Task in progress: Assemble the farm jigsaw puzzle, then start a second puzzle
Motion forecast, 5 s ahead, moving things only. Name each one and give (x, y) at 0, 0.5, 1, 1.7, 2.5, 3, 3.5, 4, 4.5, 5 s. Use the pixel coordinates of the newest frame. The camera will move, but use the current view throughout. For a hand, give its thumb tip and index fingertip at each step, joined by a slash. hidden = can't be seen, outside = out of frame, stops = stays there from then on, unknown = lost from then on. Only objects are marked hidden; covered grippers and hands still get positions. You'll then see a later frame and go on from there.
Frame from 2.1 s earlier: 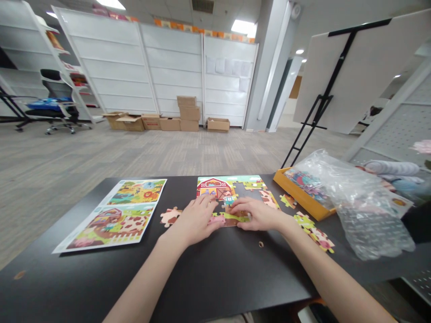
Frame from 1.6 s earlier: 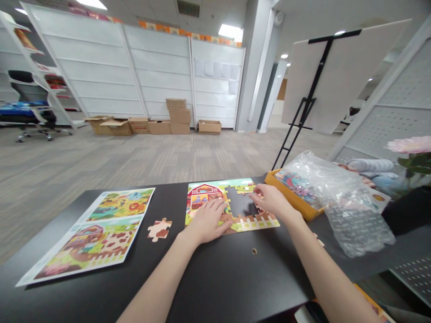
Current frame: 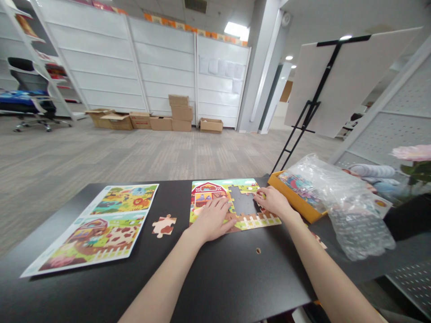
cream puzzle piece with brown spots: (164, 225) (164, 225) (164, 225) (164, 225) (164, 225) (164, 225) (164, 225) (164, 227) (163, 232) (165, 242)
left hand: (236, 220)/(233, 206) (236, 220)/(233, 206) (230, 216)/(230, 206) (230, 215)/(229, 209) (229, 223)/(229, 209) (192, 228)/(193, 210) (160, 210)/(167, 204) (166, 231)/(168, 219) (164, 227)/(168, 218) (168, 231)/(169, 228)
right hand: (255, 196)/(257, 195) (257, 193)/(256, 194) (259, 193)/(257, 195) (260, 191)/(259, 193) (257, 202)/(261, 209) (262, 201)/(258, 200) (268, 188)/(265, 187) (260, 190)/(258, 190) (264, 187)/(262, 187) (289, 193)/(290, 198)

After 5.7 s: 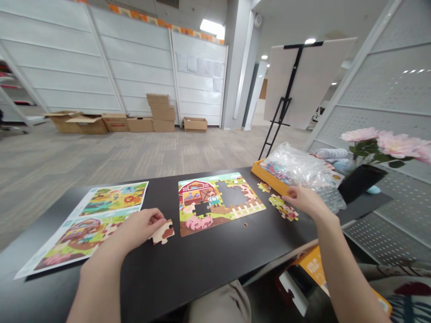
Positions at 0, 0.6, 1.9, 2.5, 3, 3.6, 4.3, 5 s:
cream puzzle piece with brown spots: (162, 232) (161, 236) (164, 236) (164, 237) (167, 240) hidden hidden hidden
green and brown puzzle piece: (264, 187) (264, 187) (260, 189) (259, 186) (203, 206) (198, 210) (199, 213) (202, 213)
pink and yellow puzzle piece: (288, 212) (286, 214) (266, 225) stops
left hand: (167, 220)/(163, 225) (165, 223)/(162, 228) (163, 223)/(163, 227) (164, 224)/(165, 227) (175, 214)/(180, 214) (182, 219)/(191, 216) (189, 218)/(196, 213) (193, 217)/(198, 214)
right hand: (282, 197)/(287, 197) (283, 214)/(283, 208) (261, 194)/(261, 188) (262, 190)/(264, 184) (212, 212)/(207, 205) (206, 215)/(202, 211) (208, 213)/(201, 210) (207, 210)/(204, 212)

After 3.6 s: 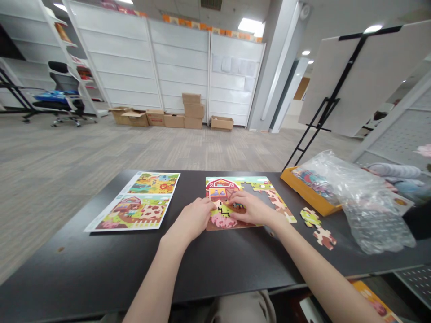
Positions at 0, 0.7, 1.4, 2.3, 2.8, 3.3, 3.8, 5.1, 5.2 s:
pink and yellow puzzle piece: (295, 240) (295, 240) (295, 240) (295, 240) (295, 240) (295, 240) (293, 239) (268, 203) (256, 193)
left hand: (208, 213)/(216, 212) (215, 214)/(221, 210) (219, 214)/(223, 211) (211, 211)/(214, 207) (214, 227)/(212, 206) (212, 224)/(211, 206) stops
right hand: (232, 214)/(227, 209) (234, 213)/(226, 208) (233, 210)/(229, 211) (239, 199)/(233, 197) (272, 211)/(270, 194) (271, 210)/(269, 193) (295, 248)/(291, 234) (264, 199)/(263, 199) (251, 189)/(252, 189)

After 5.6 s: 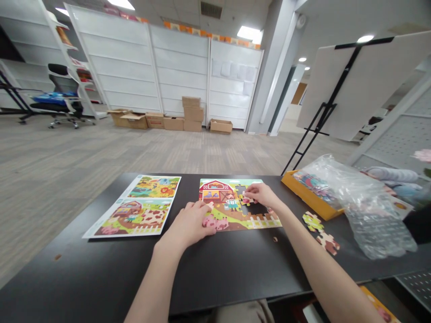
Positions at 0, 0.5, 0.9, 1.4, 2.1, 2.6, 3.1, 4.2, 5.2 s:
cream puzzle piece with brown spots: hidden hidden hidden (186, 228) (224, 217) (254, 191) (256, 196) (257, 198) (249, 206)
left hand: (213, 230)/(212, 213) (214, 230)/(212, 212) (212, 223)/(212, 210) (183, 241)/(184, 221) (221, 225)/(226, 209) (217, 218)/(217, 204) (212, 217)/(211, 208) stops
right hand: (243, 194)/(246, 196) (244, 194)/(245, 197) (247, 192)/(246, 194) (251, 189)/(250, 191) (234, 204)/(229, 204) (253, 186)/(255, 187) (253, 193)/(255, 193) (257, 192)/(258, 193) (251, 200)/(252, 197)

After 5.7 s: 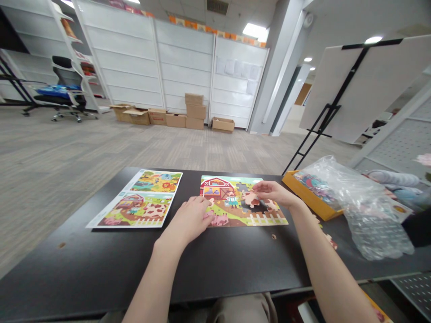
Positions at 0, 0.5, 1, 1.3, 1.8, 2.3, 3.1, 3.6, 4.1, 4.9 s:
cream puzzle piece with brown spots: (251, 199) (255, 187) (263, 192) (261, 197) (259, 197) (262, 194) (257, 193) (255, 196) (255, 196) (226, 218)
left hand: (212, 213)/(212, 205) (214, 211)/(216, 206) (214, 212)/(215, 205) (214, 212)/(215, 205) (214, 212)/(215, 207) (214, 214)/(215, 208) (214, 213)/(215, 205) (215, 214)/(215, 208) (214, 214)/(215, 208) (232, 228)/(233, 206)
right hand: (255, 198)/(254, 190) (259, 183)/(260, 180) (261, 186)/(262, 185) (256, 188)/(258, 187) (251, 190)/(251, 188) (257, 186)/(257, 184) (258, 189)/(260, 188) (257, 195)/(261, 192) (257, 196)/(260, 191) (261, 208)/(263, 206)

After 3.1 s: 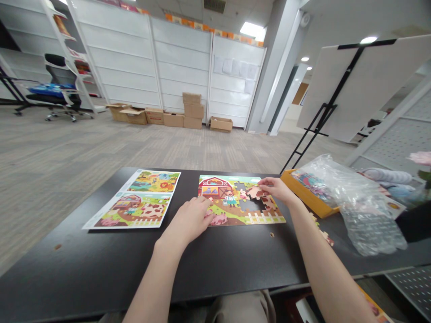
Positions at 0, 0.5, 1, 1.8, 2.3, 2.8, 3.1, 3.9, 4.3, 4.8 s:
cream puzzle piece with brown spots: (255, 192) (253, 195) (253, 195) (224, 217) (239, 247) (238, 249) (238, 248) stops
green puzzle piece: (309, 217) (309, 217) (309, 217) (309, 217) (308, 217) (308, 218) (286, 184) (242, 184) stops
left hand: (212, 212)/(213, 205) (213, 213)/(214, 207) (212, 213)/(213, 207) (230, 227)/(231, 205) (244, 271)/(242, 239) (243, 276)/(239, 242) (247, 276)/(238, 240) (226, 227)/(223, 213) stops
right hand: (256, 188)/(258, 186) (255, 194)/(259, 191) (255, 195)/(258, 190) (259, 207)/(261, 205) (305, 221)/(312, 220) (305, 219)/(310, 216) (276, 190)/(279, 190) (241, 180)/(246, 180) (242, 185)/(244, 182) (240, 187)/(239, 186)

